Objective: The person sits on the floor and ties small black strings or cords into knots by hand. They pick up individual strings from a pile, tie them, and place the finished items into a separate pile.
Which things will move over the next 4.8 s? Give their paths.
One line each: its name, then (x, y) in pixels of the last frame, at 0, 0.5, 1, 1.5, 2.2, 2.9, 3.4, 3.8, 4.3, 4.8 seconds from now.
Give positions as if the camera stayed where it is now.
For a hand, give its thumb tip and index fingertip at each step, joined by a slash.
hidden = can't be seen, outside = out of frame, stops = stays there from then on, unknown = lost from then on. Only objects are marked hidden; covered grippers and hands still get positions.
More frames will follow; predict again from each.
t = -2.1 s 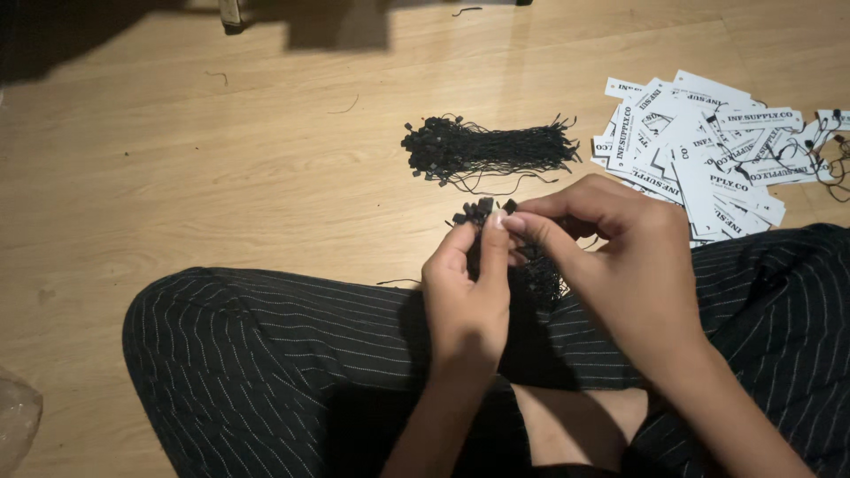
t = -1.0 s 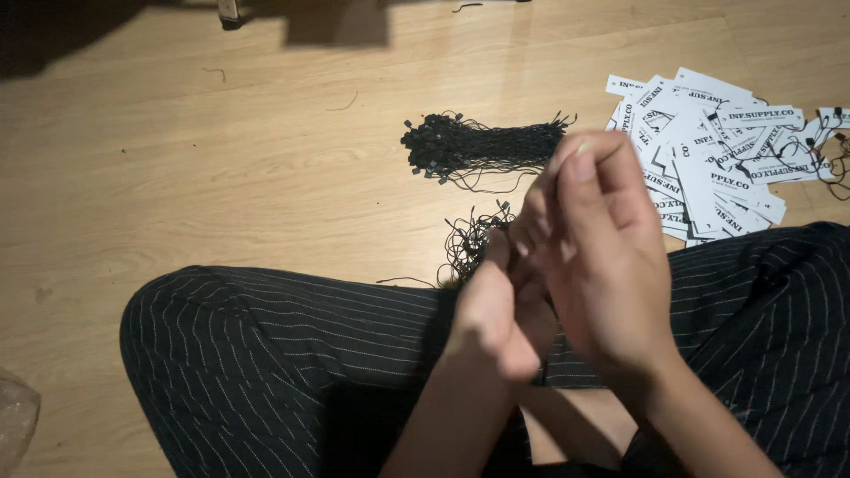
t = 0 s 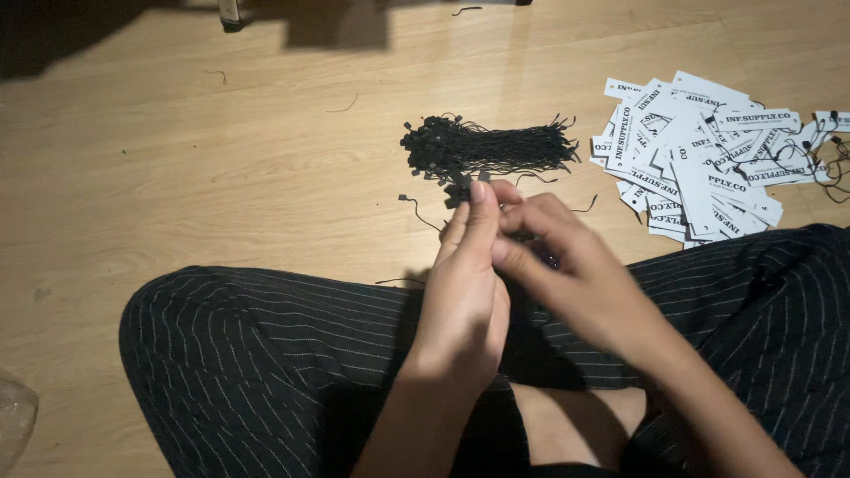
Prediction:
small bunch of black tag strings: (475, 199) (429, 202) (316, 188) (409, 213) (403, 216) (439, 210) (463, 211) (427, 238) (395, 228) (419, 237)
left hand: (479, 187)/(513, 188) (378, 169)/(413, 169) (312, 173)/(357, 187) (414, 199)/(450, 216) (408, 205)/(439, 224) (451, 202)/(487, 221) (462, 206)/(503, 240) (349, 203)/(382, 214) (399, 215)/(429, 241) (424, 228)/(452, 255)
right hand: (491, 250)/(484, 240) (505, 240)/(506, 269) (494, 292)/(484, 262) (512, 296)/(497, 285) (482, 299)/(479, 272) (489, 265)/(483, 238) (526, 184)/(479, 172) (482, 242)/(497, 285) (480, 274)/(471, 264) (496, 270)/(475, 278)

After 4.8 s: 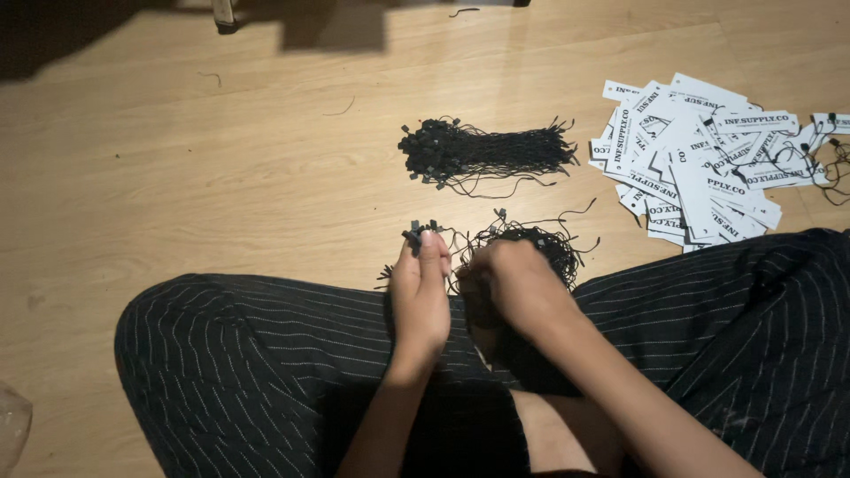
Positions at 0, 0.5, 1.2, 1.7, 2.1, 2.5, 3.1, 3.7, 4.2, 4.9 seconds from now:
small bunch of black tag strings: (416, 242) (420, 238) (447, 243) (414, 251) (389, 265) (388, 254) (373, 244) (378, 239) (427, 236) (455, 245)
left hand: (421, 232)/(449, 259) (429, 231)/(453, 242) (455, 238)/(475, 274) (387, 232)/(420, 252) (362, 240)/(396, 255) (402, 249)/(401, 245) (373, 231)/(401, 251) (385, 230)/(409, 251) (438, 229)/(457, 243) (475, 244)/(481, 256)
right hand: (494, 273)/(472, 282) (469, 289)/(453, 258) (467, 240)/(474, 209) (490, 277)/(473, 275) (482, 284)/(469, 268) (491, 281)/(483, 274) (504, 248)/(494, 201) (488, 278)/(484, 276) (456, 257)/(450, 249) (480, 233)/(475, 219)

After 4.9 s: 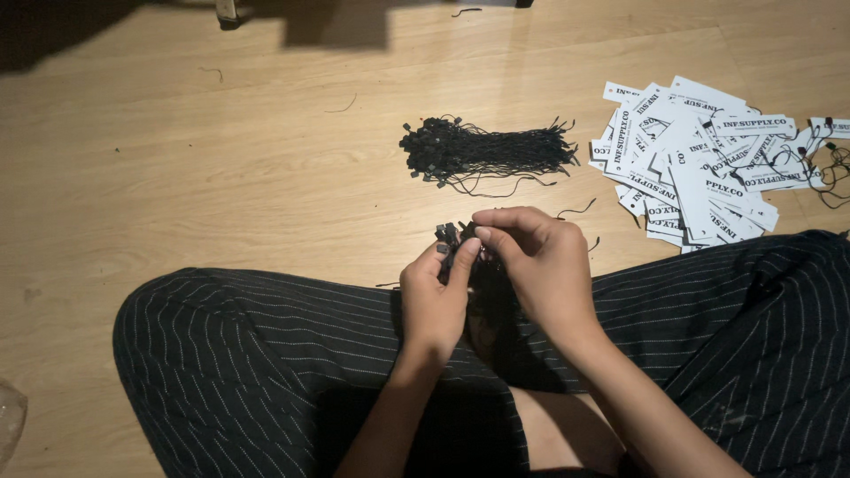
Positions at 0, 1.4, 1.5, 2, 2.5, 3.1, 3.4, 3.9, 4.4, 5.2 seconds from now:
small bunch of black tag strings: (454, 244) (412, 247) (400, 240) (463, 212) (436, 220) (431, 242) (410, 244) (388, 244) (362, 240) (461, 210)
left hand: (474, 243)/(480, 255) (412, 246)/(439, 253) (396, 241)/(428, 244) (460, 211)/(496, 230) (435, 211)/(446, 202) (356, 206)/(379, 207) (348, 214)/(376, 217) (296, 217)/(324, 212) (266, 223)/(296, 217) (467, 205)/(491, 235)
right hand: (480, 232)/(475, 218) (458, 273)/(453, 249) (483, 271)/(473, 261) (497, 197)/(465, 192) (466, 240)/(466, 269) (480, 251)/(462, 253) (474, 268)/(475, 247) (541, 220)/(531, 227) (586, 209)/(575, 214) (495, 259)/(497, 232)

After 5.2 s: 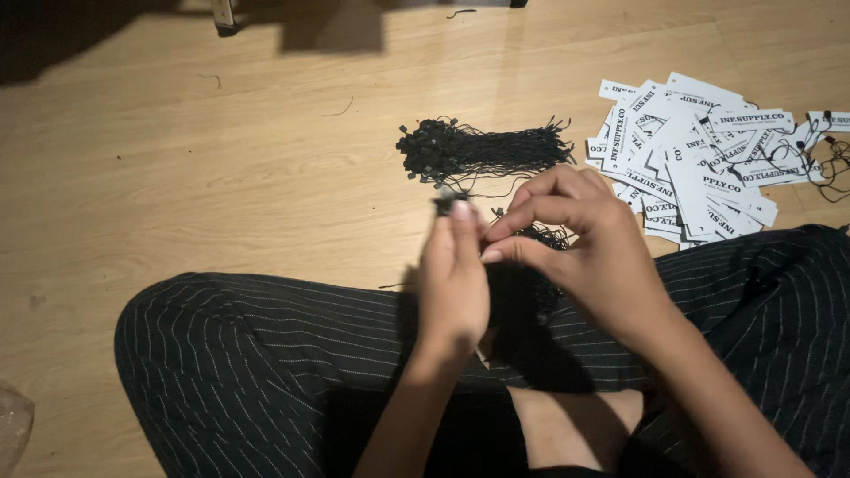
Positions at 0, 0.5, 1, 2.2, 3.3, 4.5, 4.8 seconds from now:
small bunch of black tag strings: (454, 211) (443, 217) (439, 269) (449, 174) (416, 143) (501, 160) (472, 166)
left hand: (460, 206)/(485, 236) (422, 191)/(455, 197) (368, 225)/(380, 235) (352, 125)/(368, 129) (400, 73)/(418, 70) (522, 108)/(532, 86) (421, 119)/(426, 111)
right hand: (488, 260)/(489, 232) (480, 234)/(452, 233) (487, 260)/(489, 298) (547, 165)/(540, 185) (557, 179)/(553, 186) (507, 200)/(496, 233) (542, 162)/(531, 192)

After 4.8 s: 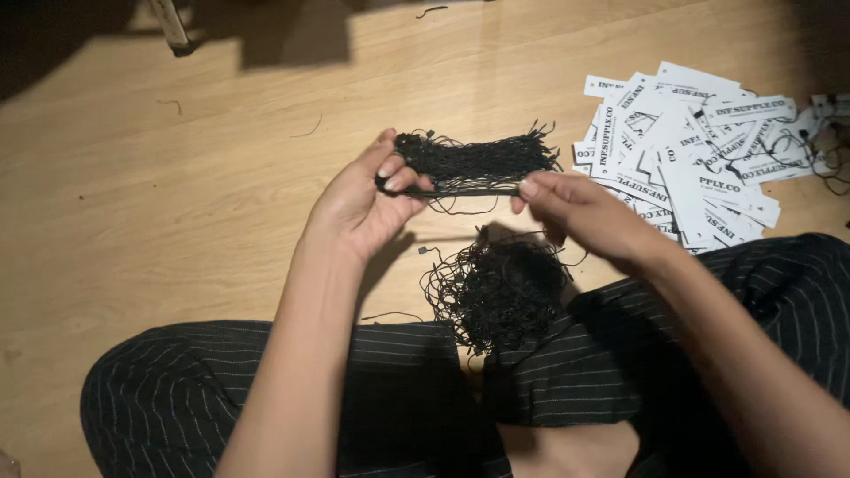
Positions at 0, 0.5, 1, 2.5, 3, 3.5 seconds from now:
small bunch of black tag strings: (449, 193) (464, 150) hidden hidden hidden hidden
left hand: (391, 145)/(396, 135) (396, 152)/(409, 142) (481, 270)/(447, 252) (460, 296)/(456, 295) (461, 296)/(453, 254) (466, 297)/(448, 260)
right hand: (523, 186)/(514, 216) (520, 137)/(520, 143) (489, 224)/(492, 211) (535, 297)/(527, 284) (545, 290)/(532, 270) (524, 280)/(513, 267)

